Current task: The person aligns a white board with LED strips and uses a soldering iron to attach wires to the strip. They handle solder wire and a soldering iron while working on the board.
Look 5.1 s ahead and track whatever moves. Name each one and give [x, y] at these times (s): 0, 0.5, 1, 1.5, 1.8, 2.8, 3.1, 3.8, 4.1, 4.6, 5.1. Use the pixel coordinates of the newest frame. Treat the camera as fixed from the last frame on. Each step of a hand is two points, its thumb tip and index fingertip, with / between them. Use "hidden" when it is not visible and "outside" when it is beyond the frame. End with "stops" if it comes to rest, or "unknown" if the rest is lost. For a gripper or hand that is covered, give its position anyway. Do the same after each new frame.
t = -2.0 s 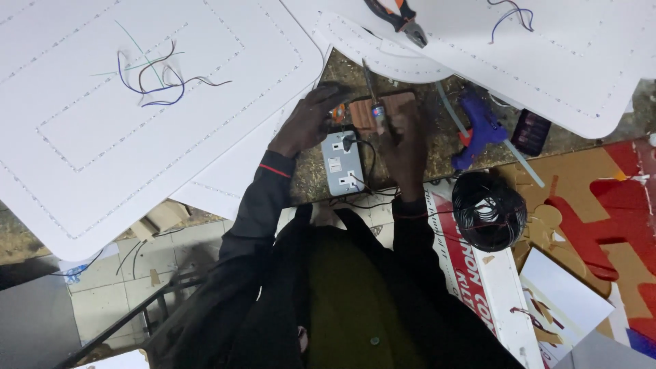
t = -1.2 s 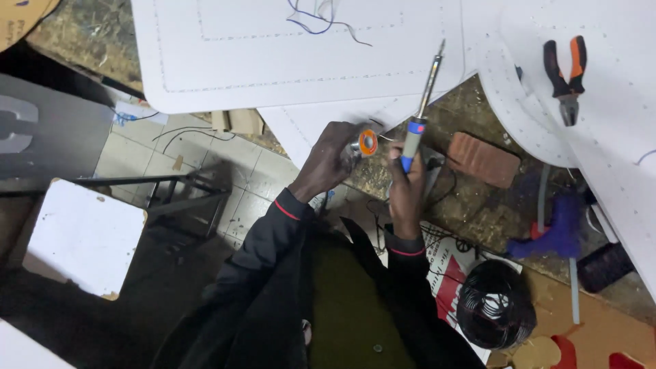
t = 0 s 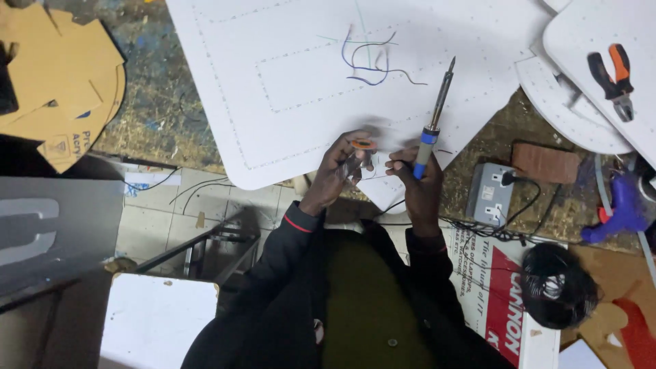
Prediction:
blue and grey soldering iron: [433, 125] [415, 125] [449, 129] [487, 135] [497, 133] [518, 138] [517, 135] [493, 132] [519, 136] [529, 141] [515, 140]
orange spool of solder wire: [360, 152] [359, 145] [385, 155] [363, 141] [361, 137] [339, 129] [328, 127] [358, 133] [360, 128] [327, 114] [323, 116]
left hand: [360, 151]/[368, 132] [355, 143]/[361, 125] [389, 153]/[393, 136] [368, 137]/[373, 126] [368, 134]/[370, 122] [358, 126]/[352, 112] [336, 124]/[333, 111] [366, 129]/[367, 115] [375, 134]/[369, 114] [341, 124]/[332, 102] [349, 121]/[330, 97]
right hand: [397, 162]/[402, 154] [392, 172]/[397, 157] [420, 165]/[421, 160] [445, 158]/[449, 153] [451, 155]/[458, 150] [474, 152]/[480, 146] [473, 150]/[475, 145] [445, 154]/[449, 146] [462, 148]/[471, 146] [472, 149]/[481, 147] [461, 153]/[468, 149]

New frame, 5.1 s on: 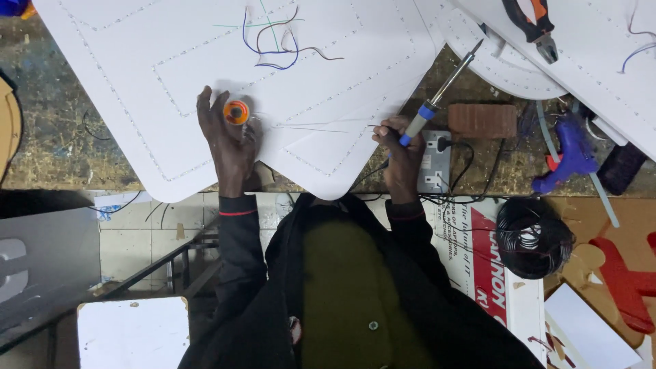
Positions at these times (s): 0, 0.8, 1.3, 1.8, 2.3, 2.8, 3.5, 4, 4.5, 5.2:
blue and grey soldering iron: [432, 104] [405, 101] [384, 103] [371, 104] [369, 90] [241, 25] [357, 24] [381, 58] [392, 84] [335, 35]
left hand: [254, 115]/[226, 93] [348, 148]/[349, 133] [334, 144]/[337, 139] [289, 117]/[289, 115] [282, 96]/[284, 91] [280, 103]/[283, 101] [275, 103]/[281, 103] [280, 97]/[279, 97] [273, 95]/[274, 94] [288, 76]/[290, 72]
right hand: [381, 127]/[389, 121] [360, 134]/[367, 126] [350, 139]/[357, 129] [354, 137]/[353, 131] [353, 125]/[349, 120] [246, 55]/[244, 64] [345, 57]/[372, 24] [412, 93]/[383, 71] [376, 123]/[382, 118] [321, 72]/[317, 63]

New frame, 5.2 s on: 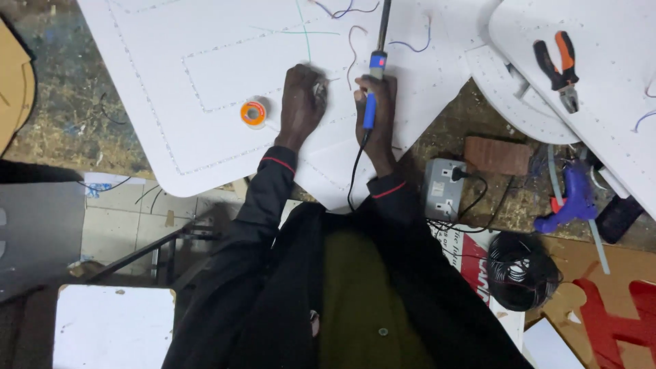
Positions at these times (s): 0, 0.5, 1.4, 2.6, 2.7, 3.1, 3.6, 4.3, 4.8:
blue and grey soldering iron: [379, 57] [362, 33] [382, 74] [374, 103] [373, 103] [378, 99] [374, 99] [366, 98] [367, 98]
left hand: [320, 86]/[323, 83] [316, 85]/[321, 82] [304, 82]/[305, 79] [306, 76]/[314, 72] [308, 74]/[314, 71] [309, 77]/[319, 72] [309, 83]/[319, 74] [308, 85]/[315, 76] [308, 89]/[317, 77]
right hand: [359, 90]/[356, 81] [346, 63]/[346, 55] [403, 89]/[395, 72] [391, 112]/[386, 106] [389, 113]/[384, 106] [393, 112]/[390, 103] [390, 109]/[386, 101] [380, 108]/[378, 99] [381, 108]/[380, 99]

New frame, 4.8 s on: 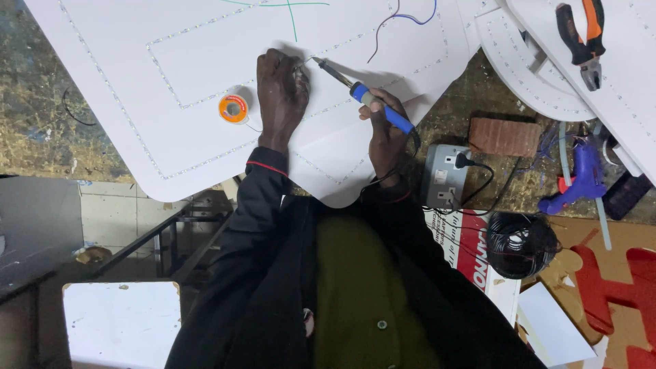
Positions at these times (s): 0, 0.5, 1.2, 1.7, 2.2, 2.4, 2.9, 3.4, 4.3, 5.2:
blue and grey soldering iron: [360, 91] [358, 92] [359, 91] [361, 91] [364, 87] [370, 77] [367, 69] stops
left hand: [293, 82]/[302, 67] [295, 77]/[302, 66] [295, 76]/[303, 66] [292, 79]/[304, 66] [293, 67]/[302, 63] stops
right hand: [376, 104]/[374, 91] [375, 105]/[373, 91] [376, 104]/[374, 91] [378, 104]/[375, 91] [383, 99]/[379, 87] [396, 81]/[387, 75] [391, 65]/[380, 64] stops

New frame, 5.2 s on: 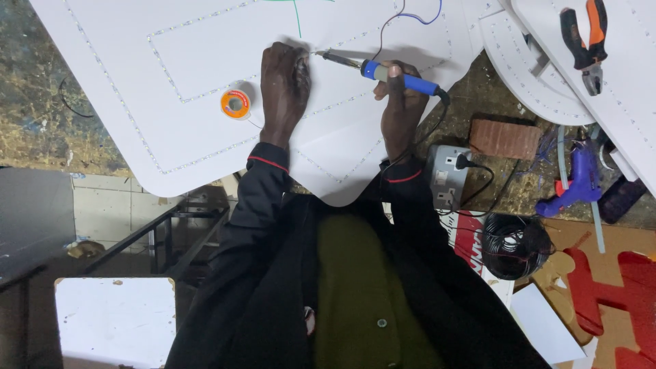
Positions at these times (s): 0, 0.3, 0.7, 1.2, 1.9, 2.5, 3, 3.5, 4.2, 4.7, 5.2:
blue and grey soldering iron: [370, 70] [378, 67] [420, 68] [506, 79] [478, 82] [443, 70] [413, 82] [405, 80] [373, 86] [366, 85] [364, 86]
short reddish-brown wire: [385, 23] [385, 23] [385, 23] [385, 23] [391, 14] [266, 19] hidden hidden [264, 75] stops
left hand: [298, 61]/[308, 55] [294, 64]/[305, 56] [285, 55]/[294, 47] [333, 92]/[334, 92] [361, 49]/[379, 47] [268, 21]/[280, 18] [301, 48]/[309, 48] unknown
right hand: [395, 67]/[383, 66] [405, 69]/[391, 65] [459, 75]/[437, 65] [514, 100]/[520, 92] [475, 107]/[479, 95] [444, 99]/[445, 86] [416, 109]/[418, 92] [409, 108]/[412, 92] [384, 103]/[386, 89] [378, 101]/[379, 86] [375, 103]/[377, 88]

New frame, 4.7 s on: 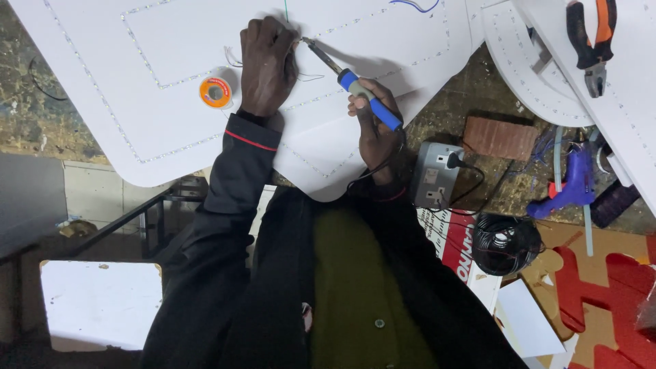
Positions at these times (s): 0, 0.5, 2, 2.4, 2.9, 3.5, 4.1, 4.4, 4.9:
blue and grey soldering iron: [347, 80] [346, 81] [350, 82] [366, 70] [377, 70] [375, 71] [374, 73] [405, 73] [453, 78]
short reddish-brown wire: [239, 65] [239, 65] [238, 65] [237, 65] [236, 65] [237, 64] [239, 64] [240, 47] [258, 35]
left hand: [285, 48]/[295, 41] [283, 50]/[295, 40] [281, 56]/[292, 40] [281, 56]/[292, 41] [279, 53]/[290, 41] [280, 56]/[289, 42] [280, 54]/[290, 43] [292, 49]/[294, 41] [393, 22]/outside
right hand: [359, 99]/[362, 82] [356, 100]/[360, 83] [361, 101]/[364, 86] [388, 87]/[384, 70] [401, 87]/[395, 71] [399, 88]/[393, 71] [399, 89]/[393, 73] [428, 91]/[422, 75] [472, 107]/[468, 87]

